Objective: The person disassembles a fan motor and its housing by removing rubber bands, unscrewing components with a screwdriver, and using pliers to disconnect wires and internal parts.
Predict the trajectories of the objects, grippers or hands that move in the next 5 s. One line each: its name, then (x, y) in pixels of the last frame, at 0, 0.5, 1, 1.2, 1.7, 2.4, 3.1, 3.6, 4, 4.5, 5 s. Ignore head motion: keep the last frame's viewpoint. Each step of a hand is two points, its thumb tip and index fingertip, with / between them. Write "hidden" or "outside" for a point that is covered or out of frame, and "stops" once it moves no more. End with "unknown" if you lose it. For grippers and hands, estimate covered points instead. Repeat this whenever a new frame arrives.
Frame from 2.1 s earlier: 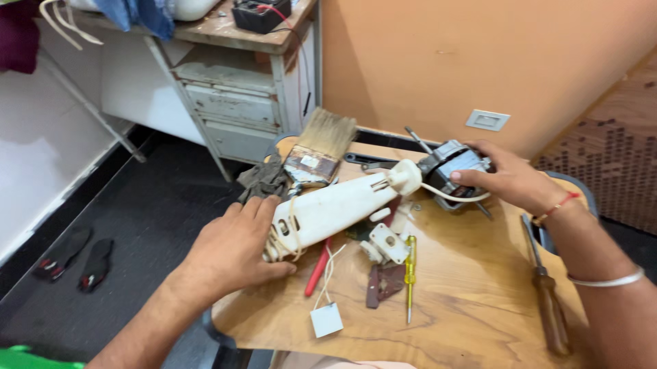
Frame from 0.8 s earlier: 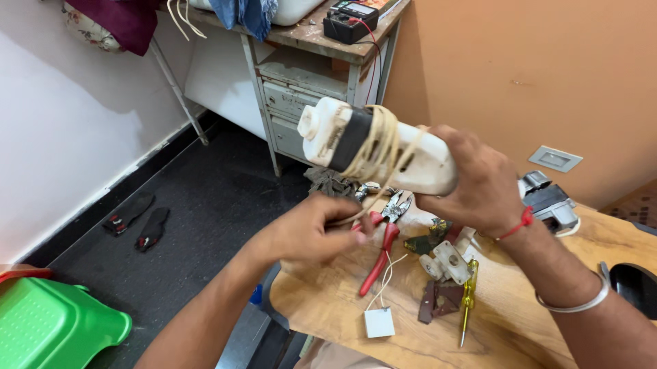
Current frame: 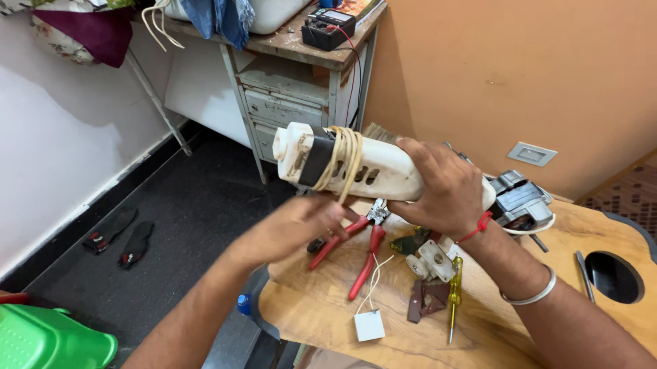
white plastic fan housing: (380, 169) (381, 174) (385, 155) (383, 174) (386, 157) (384, 160) (384, 158) (369, 183) (367, 207) (369, 207) (391, 193)
beige cord: (345, 160) (342, 168) (345, 142) (339, 160) (344, 147) (342, 151) (348, 152) (279, 114) (299, 189) hidden hidden
left hand: (347, 216)/(353, 209) (253, 137)/(246, 149) (344, 187)/(333, 202) (260, 93)/(255, 114) (346, 228)/(345, 216) (339, 215)/(347, 190) (349, 212)/(357, 184) (265, 100)/(267, 121) (298, 164)/(294, 162) (328, 239)/(322, 183) (332, 229)/(322, 178)
right hand: (389, 196)/(400, 140) (394, 198)/(403, 144) (397, 189)/(411, 131) (398, 201)/(406, 146) (394, 191)/(410, 132) (396, 191)/(406, 133) (393, 190)/(408, 131) (388, 209)/(386, 152) (386, 229)/(375, 180) (386, 234)/(378, 182) (360, 232)/(340, 189)

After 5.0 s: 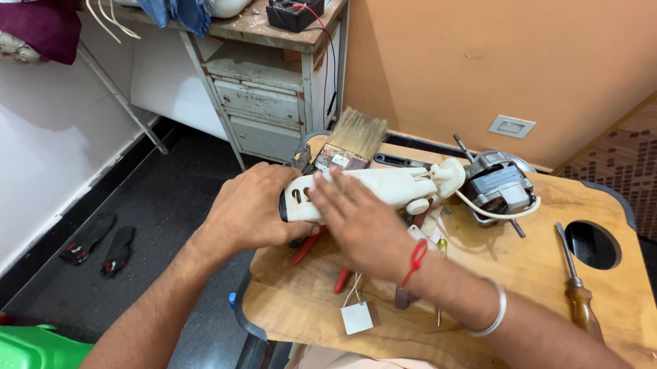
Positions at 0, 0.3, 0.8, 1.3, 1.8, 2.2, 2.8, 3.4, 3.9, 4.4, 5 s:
white plastic fan housing: (372, 187) (357, 194) (362, 181) (349, 219) (346, 211) (366, 196) (336, 207) (357, 211) (390, 191) (363, 207) (410, 193)
dark grey rag: (301, 159) (301, 159) (301, 159) (301, 159) (330, 132) (291, 187) (321, 173) (317, 194) (302, 193) (406, 180) (342, 200)
left hand: (311, 230)/(297, 176) (313, 231)/(299, 176) (313, 216)/(301, 159) (307, 265)/(291, 211) (301, 254)/(283, 195) (296, 241)/(274, 169) (310, 248)/(280, 168) (320, 253)/(287, 180) (313, 244)/(284, 188) (310, 252)/(303, 219) (302, 223)/(301, 230)
right hand: (341, 230)/(316, 187) (374, 233)/(379, 226) (457, 280)/(458, 267) (367, 158)/(361, 145) (367, 138)/(380, 134) (284, 223)/(281, 177) (341, 186)/(347, 174) (300, 185)/(302, 203) (307, 206)/(318, 195) (380, 170)/(410, 187) (333, 214)/(332, 181)

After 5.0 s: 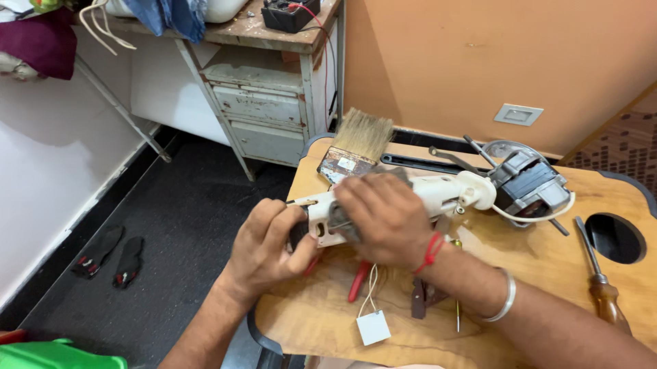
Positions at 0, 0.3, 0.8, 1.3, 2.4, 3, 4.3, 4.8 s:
white plastic fan housing: (421, 195) (372, 204) (330, 190) (379, 203) (367, 204) (356, 206) (371, 205) (366, 207)
beige cord: hidden hidden (273, 244) hidden hidden hidden (297, 200) (295, 210)
dark grey rag: (354, 210) (435, 181) (370, 217) (434, 215) (563, 180) (589, 185) stops
left hand: (310, 231)/(311, 240) (319, 245)/(309, 193) (340, 213)/(329, 175) (345, 236)/(327, 185) (322, 244)/(315, 181) (319, 251)/(309, 178) (311, 249)/(296, 195) (305, 249)/(295, 204)
right hand: (342, 221)/(340, 187) (439, 203)/(433, 168) (348, 241)/(356, 186) (444, 218)/(427, 185) (563, 194)/(570, 160) (561, 214)/(567, 204) (566, 189)/(586, 160) (498, 237)/(525, 152)

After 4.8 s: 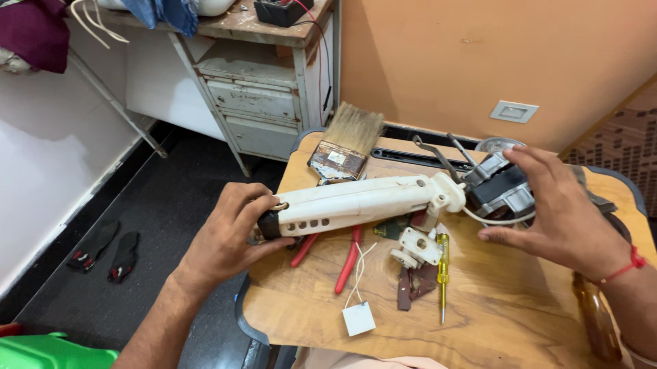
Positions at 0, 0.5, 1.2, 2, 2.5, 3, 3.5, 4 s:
beige cord: (279, 206) (277, 196) (274, 182) (274, 182) (274, 182) (274, 182) hidden hidden
metal fan motor: (501, 187) (502, 191) (515, 195) (548, 196) (553, 199) (555, 205) (549, 210) (553, 211)
left hand: (288, 245)/(276, 200) (294, 233)/(283, 179) (453, 229)/(464, 159) (520, 233)/(520, 163) (536, 224)/(525, 159) (531, 240)/(542, 166) (495, 253)/(506, 161) (485, 206)/(554, 182)
right hand: (483, 234)/(511, 148) (485, 222)/(502, 160) (499, 238)/(512, 163) (555, 222)/(557, 203) (560, 211)/(559, 201) (559, 212)/(559, 202) (578, 233)/(576, 210) (520, 257)/(565, 196)

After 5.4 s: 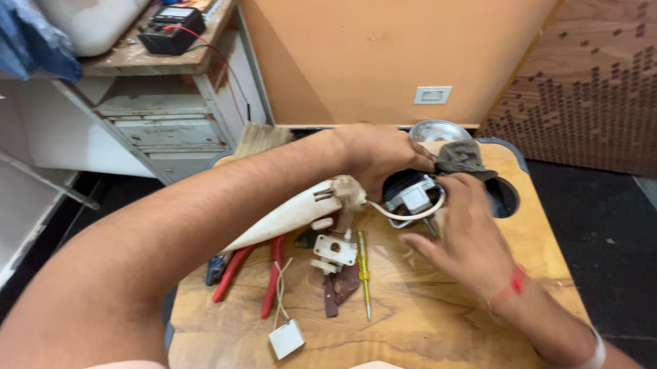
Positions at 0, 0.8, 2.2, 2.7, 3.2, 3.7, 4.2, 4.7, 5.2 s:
red-handled pliers: (259, 264) (267, 245) hidden (521, 147) (510, 142) (501, 134) (500, 137) (492, 139) (489, 134)
left hand: (381, 199)/(429, 176) (372, 186)/(437, 169) (391, 203)/(444, 167) (379, 203)/(439, 174) (382, 202)/(441, 177) (385, 207)/(441, 178) (387, 203)/(443, 179) (383, 200)/(443, 181) (381, 205)/(444, 181)
right hand: (404, 234)/(443, 176) (289, 301)/(229, 290) unknown

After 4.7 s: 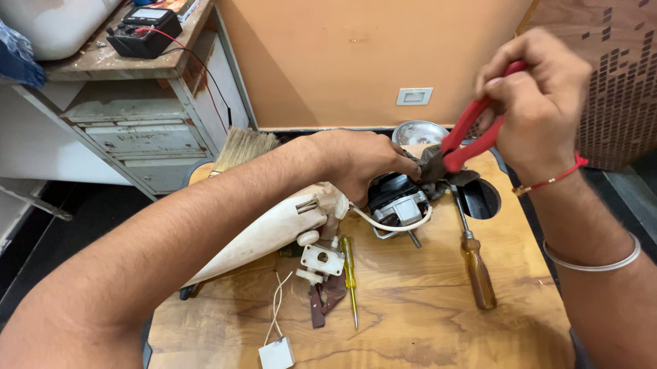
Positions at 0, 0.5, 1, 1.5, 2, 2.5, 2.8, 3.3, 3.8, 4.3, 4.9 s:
white plastic fan housing: (261, 236) (261, 236) (261, 236) (261, 236) (261, 236) (261, 236) (261, 236) (261, 236) (261, 236) (230, 280) (187, 241)
metal fan motor: (397, 202) (396, 205) (397, 204) (394, 205) (393, 200) (393, 201) (389, 203) (381, 181) (374, 177) stops
red-handled pliers: (464, 141) (460, 137) (454, 148) (449, 145) (478, 130) (486, 151) (504, 165) (489, 277) (493, 243) (479, 236) (453, 203)
left hand: (360, 204)/(419, 183) (359, 209)/(420, 184) (361, 211)/(420, 182) (354, 210)/(419, 183) (359, 191)/(395, 171) (367, 198)/(395, 169) (363, 200)/(387, 166) (356, 181)/(375, 147) (357, 157)/(356, 135) (338, 211)/(308, 174) (323, 210)/(305, 184)
right hand: (503, 82)/(491, 81) (485, 85)/(474, 87) (479, 86)/(468, 90) (468, 94)/(459, 100) (553, 75)/(552, 71) (572, 102)/(569, 97) (554, 126)/(566, 127) (467, 268)/(458, 258) (434, 287)/(421, 272) (434, 301)/(407, 281) (409, 284)/(406, 276)

